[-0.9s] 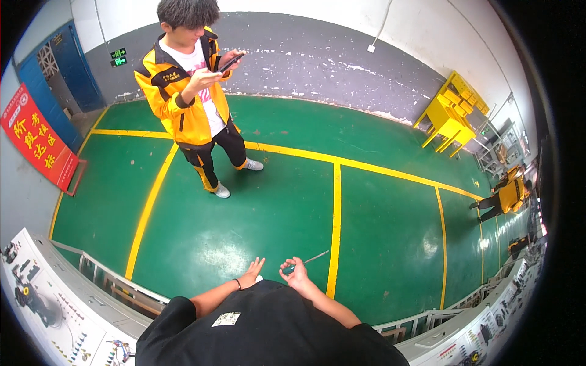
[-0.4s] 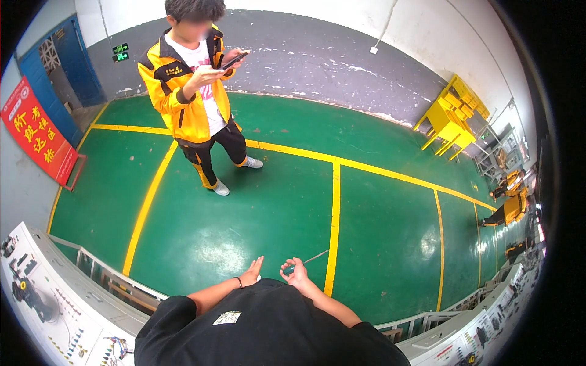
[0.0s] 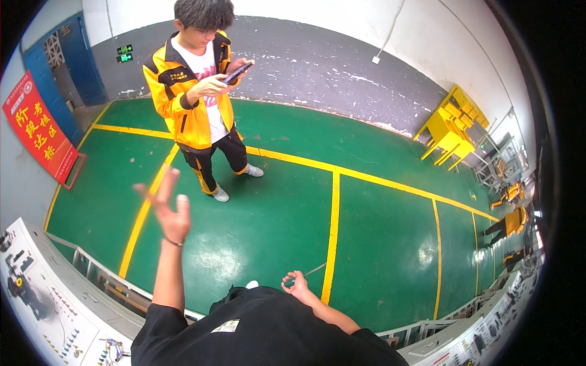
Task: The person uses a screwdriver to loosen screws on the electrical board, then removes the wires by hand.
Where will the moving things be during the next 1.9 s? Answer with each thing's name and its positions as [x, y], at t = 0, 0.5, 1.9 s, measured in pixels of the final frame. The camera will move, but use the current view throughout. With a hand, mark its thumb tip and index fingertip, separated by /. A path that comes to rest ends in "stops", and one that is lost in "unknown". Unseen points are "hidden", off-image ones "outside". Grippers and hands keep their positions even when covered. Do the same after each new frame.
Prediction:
thin screwdriver: [307, 274] [307, 271] [319, 284]
left hand: [181, 196]/[138, 181] [213, 251]/[158, 234] [193, 264]/[197, 266]
right hand: [295, 270]/[289, 274] [297, 266]/[292, 270] [310, 284]/[309, 286]

